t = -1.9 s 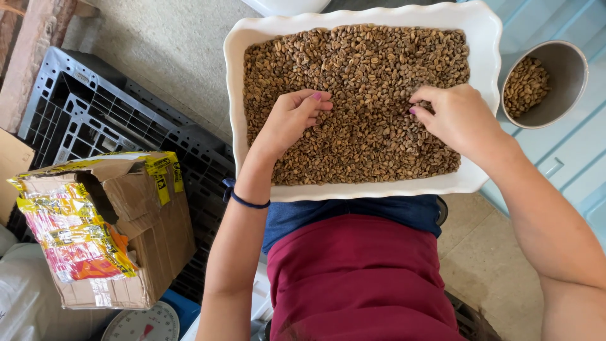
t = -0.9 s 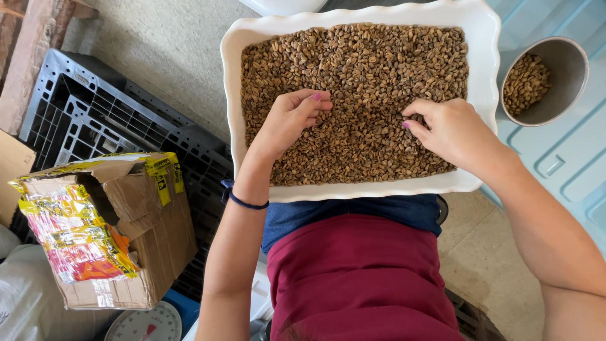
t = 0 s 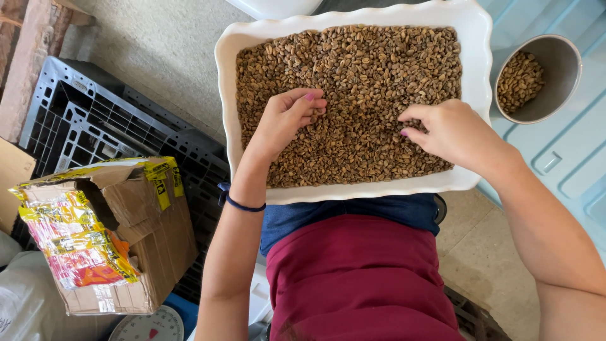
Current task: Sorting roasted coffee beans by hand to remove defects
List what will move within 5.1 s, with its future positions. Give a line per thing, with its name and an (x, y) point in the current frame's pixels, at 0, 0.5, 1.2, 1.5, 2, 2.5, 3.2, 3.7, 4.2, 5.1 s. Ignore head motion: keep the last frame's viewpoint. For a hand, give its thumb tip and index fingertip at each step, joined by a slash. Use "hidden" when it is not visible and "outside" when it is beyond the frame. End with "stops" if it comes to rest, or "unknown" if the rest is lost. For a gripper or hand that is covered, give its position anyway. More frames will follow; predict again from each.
small bunch of defective coffee beans: hidden hidden (393, 93) (392, 94) (389, 101) hidden hidden hidden hidden (372, 60)
left hand: (309, 99)/(322, 93) (307, 93)/(317, 87) (308, 94)/(317, 88) (308, 93)/(318, 88) (308, 94)/(318, 88) (307, 94)/(317, 88) (305, 96)/(319, 88) (296, 87)/(305, 73) (284, 86)/(272, 61) (286, 87)/(282, 66)
right hand: (407, 130)/(403, 120) (399, 98)/(392, 89) (402, 89)/(393, 89) (397, 94)/(388, 99) (402, 103)/(392, 103) (371, 78)/(362, 75) (391, 46)/(399, 65) (371, 64)/(366, 56) (374, 59)/(371, 59) (379, 56)/(376, 62)

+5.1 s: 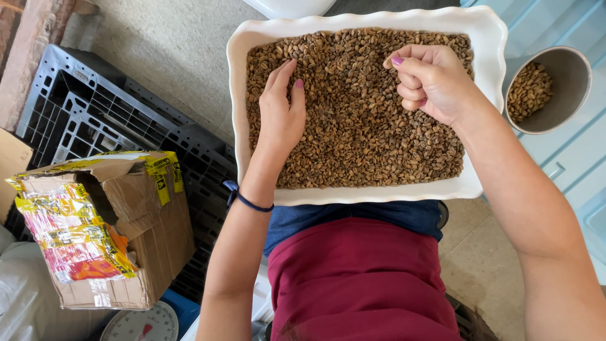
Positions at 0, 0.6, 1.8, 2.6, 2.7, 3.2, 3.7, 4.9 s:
left hand: (298, 86)/(294, 64) (301, 86)/(297, 66) (305, 89)/(316, 75) (310, 90)/(317, 75) (309, 90)/(317, 75) stops
right hand: (395, 60)/(391, 66) (395, 60)/(388, 65) (393, 91)/(388, 88) (369, 52)/(369, 53) (379, 51)/(377, 52) (363, 74)/(358, 84) (337, 91)/(333, 83) (369, 72)/(362, 87)

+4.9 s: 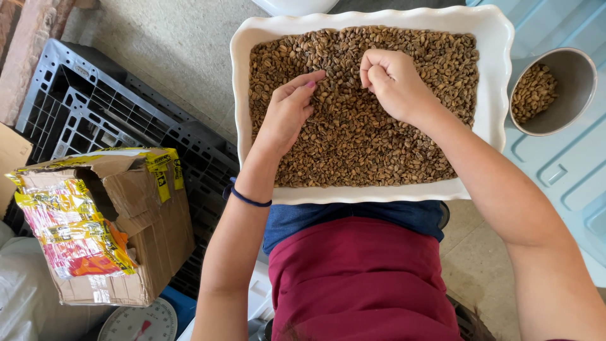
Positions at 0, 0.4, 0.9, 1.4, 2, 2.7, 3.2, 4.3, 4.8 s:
left hand: (310, 86)/(326, 74) (311, 86)/(326, 73) (293, 83)/(299, 68) (295, 148)/(273, 120) (299, 133)/(296, 111) (297, 111)/(316, 107) stops
right hand: (374, 72)/(367, 87) (356, 81)/(350, 83) (366, 88)/(359, 86) (368, 87)/(364, 87) (360, 103)/(349, 103) (333, 140)/(321, 128) (333, 121)/(320, 120) (352, 97)/(344, 100) (354, 98)/(343, 101)

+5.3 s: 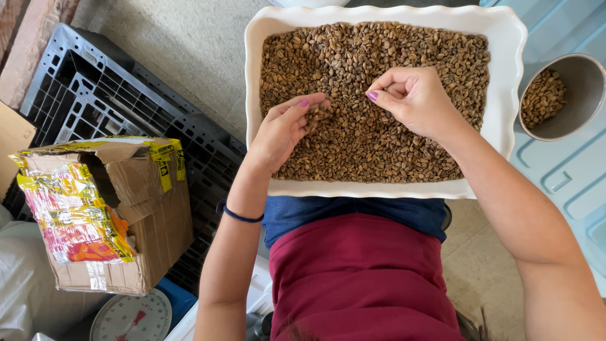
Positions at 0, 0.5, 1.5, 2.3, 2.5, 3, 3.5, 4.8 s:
small bunch of defective coffee beans: (367, 93) (369, 95) hidden hidden hidden hidden (353, 103) (348, 131)
left hand: (305, 101)/(322, 94) (305, 100)/(322, 91) (299, 96)/(311, 83) (307, 107)/(313, 89) stops
right hand: (375, 93)/(369, 93) (375, 98)/(370, 98) (362, 118)/(344, 120) (368, 106)/(356, 103) (348, 113)/(338, 107) (346, 112)/(339, 111) (359, 102)/(351, 107) (359, 126)/(348, 134)

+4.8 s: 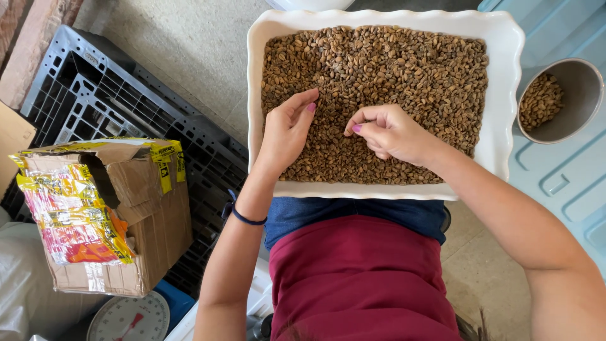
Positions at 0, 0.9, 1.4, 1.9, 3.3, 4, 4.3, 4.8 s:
small bunch of defective coffee beans: (349, 132) hidden hidden hidden hidden (330, 137) (339, 139) hidden
right hand: (360, 127)/(349, 135) (391, 134)/(382, 149) (397, 146)/(375, 157) (377, 156)/(371, 154) (316, 168)/(308, 168) (339, 132)/(327, 143) (346, 139)/(340, 144) (370, 132)/(357, 137)

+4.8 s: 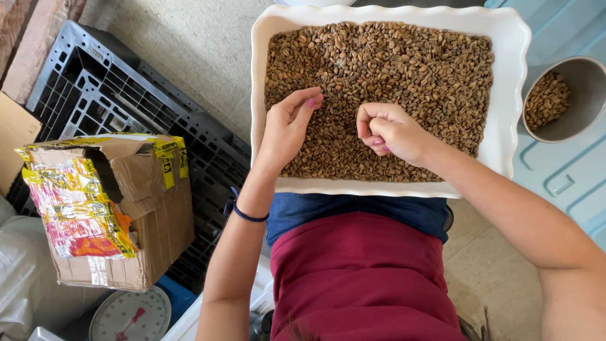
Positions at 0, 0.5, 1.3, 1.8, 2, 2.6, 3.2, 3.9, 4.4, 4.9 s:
left hand: (308, 101)/(319, 89) (309, 101)/(320, 89) (309, 101)/(320, 89) (297, 98)/(307, 78) (295, 95)/(287, 67) (321, 80)/(315, 62) (348, 77)/(372, 84) (364, 77)/(386, 80) (360, 80)/(378, 82) (358, 79)/(375, 81)
right hand: (371, 131)/(358, 136) (334, 142)/(323, 149) (320, 150)/(319, 150) (343, 149)/(338, 158) (384, 133)/(369, 145) (471, 113)/(473, 116) (543, 115)/(542, 107) (453, 115)/(441, 114) (385, 115)/(378, 107) (393, 104)/(382, 104)

